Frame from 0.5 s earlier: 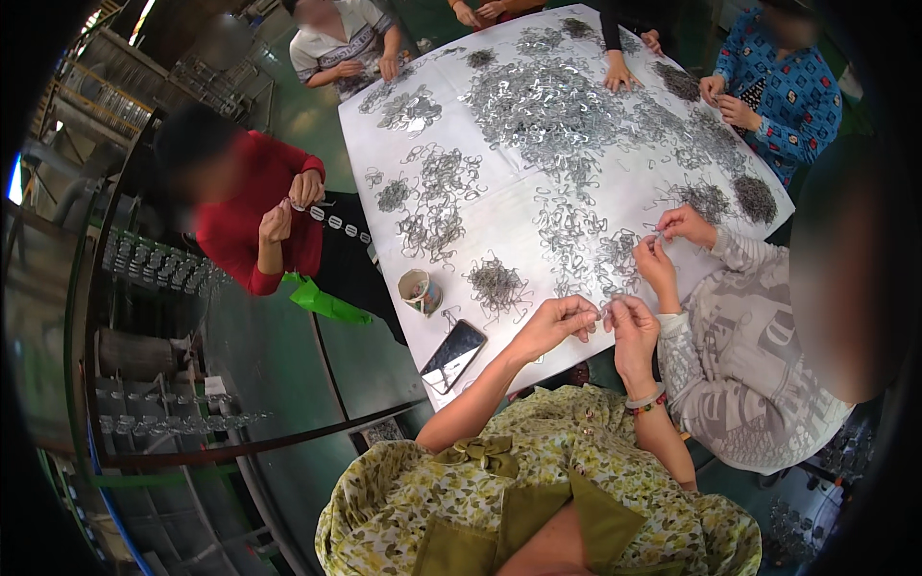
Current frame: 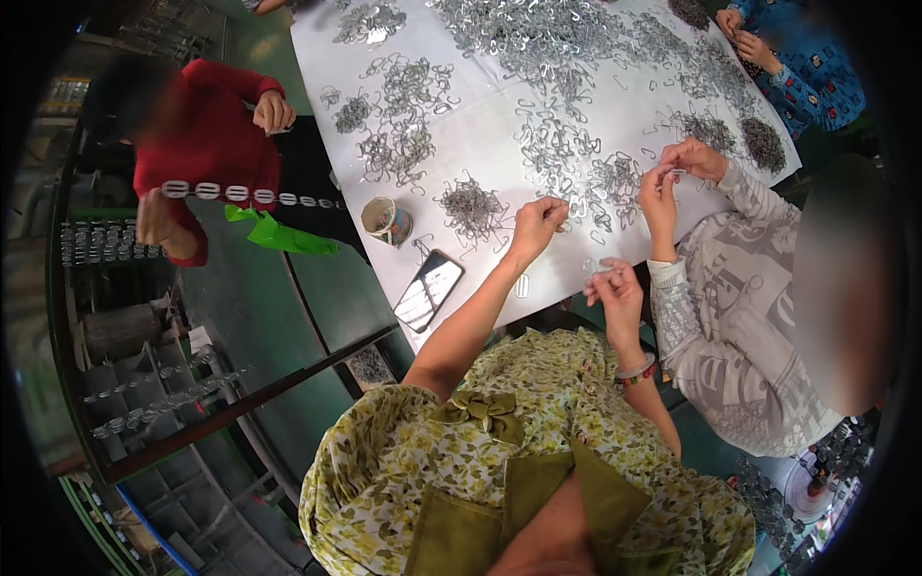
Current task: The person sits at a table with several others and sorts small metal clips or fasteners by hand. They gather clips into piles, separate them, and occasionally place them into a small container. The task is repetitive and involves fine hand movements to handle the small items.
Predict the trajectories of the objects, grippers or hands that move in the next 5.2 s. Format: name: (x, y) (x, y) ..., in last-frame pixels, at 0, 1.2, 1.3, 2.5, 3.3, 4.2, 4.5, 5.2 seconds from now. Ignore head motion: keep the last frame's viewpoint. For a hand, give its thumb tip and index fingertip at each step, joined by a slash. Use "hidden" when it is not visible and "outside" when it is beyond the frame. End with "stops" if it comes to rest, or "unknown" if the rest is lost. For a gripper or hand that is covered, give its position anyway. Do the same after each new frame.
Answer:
flat silver metal hook: (592, 268) (582, 321) (583, 323) (542, 376) hidden hidden hidden hidden
flat silver metal hook: hidden hidden hidden hidden hidden (578, 267) (584, 334) (555, 326)
thin dark wire clip: hidden hidden hidden (556, 369) (531, 367) (568, 263) (581, 342) (543, 325)
left hand: (568, 210)/(566, 209) (516, 267)/(515, 260) (531, 272)/(530, 264) (536, 374)/(536, 369) (528, 369)/(527, 365) (564, 266)/(563, 258) (572, 348)/(574, 343) (541, 327)/(538, 323)
right hand: (597, 275)/(598, 264) (587, 313)/(585, 305) (588, 315)/(586, 307) (598, 317)/(597, 301) (594, 194)/(595, 184) (595, 279)/(581, 261) (599, 318)/(590, 312) (570, 326)/(564, 317)

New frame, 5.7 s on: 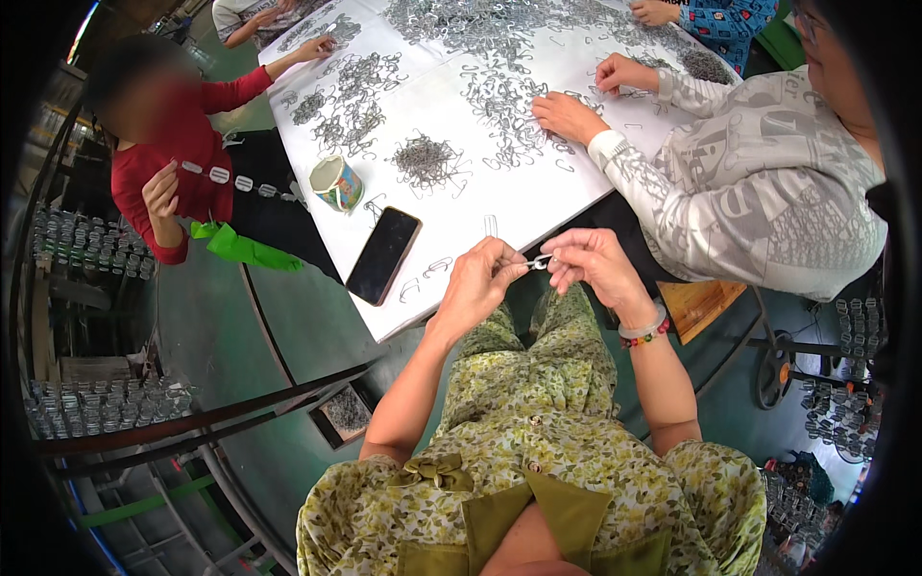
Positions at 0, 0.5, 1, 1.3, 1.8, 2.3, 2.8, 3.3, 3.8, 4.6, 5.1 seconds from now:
flat silver metal hook: (539, 262) (542, 234) (546, 262) (579, 255) (551, 307) (564, 291) (555, 247) (539, 238) hidden hidden hidden
flat silver metal hook: hidden hidden hidden hidden (528, 184) (528, 184) (528, 184) (528, 184) (533, 176) (572, 221) (580, 201)
thin dark wire clip: (526, 264) (527, 245) (535, 267) hidden hidden hidden hidden hidden hidden hidden hidden
thin dark wire clip: hidden hidden hidden hidden hidden (450, 190) (551, 238) (545, 226) (524, 220) hidden hidden
left hand: (520, 268)/(514, 267) (522, 253)/(521, 244) (527, 282)/(527, 270) (543, 284)/(542, 276) (483, 192)/(476, 188) (450, 198)/(449, 198) (545, 246)/(544, 243) (530, 237)/(533, 234) (518, 234)/(519, 231) (485, 205)/(486, 195) (456, 172)/(457, 166)
right hand: (557, 250)/(544, 252) (558, 228)/(545, 216) (557, 265)/(556, 270) (583, 265)/(580, 266) (562, 309)/(560, 302) (567, 278)/(561, 269) (561, 245)/(559, 232) (558, 237)/(555, 218) (544, 178)/(539, 175) (576, 209)/(576, 200) (589, 201)/(586, 190)

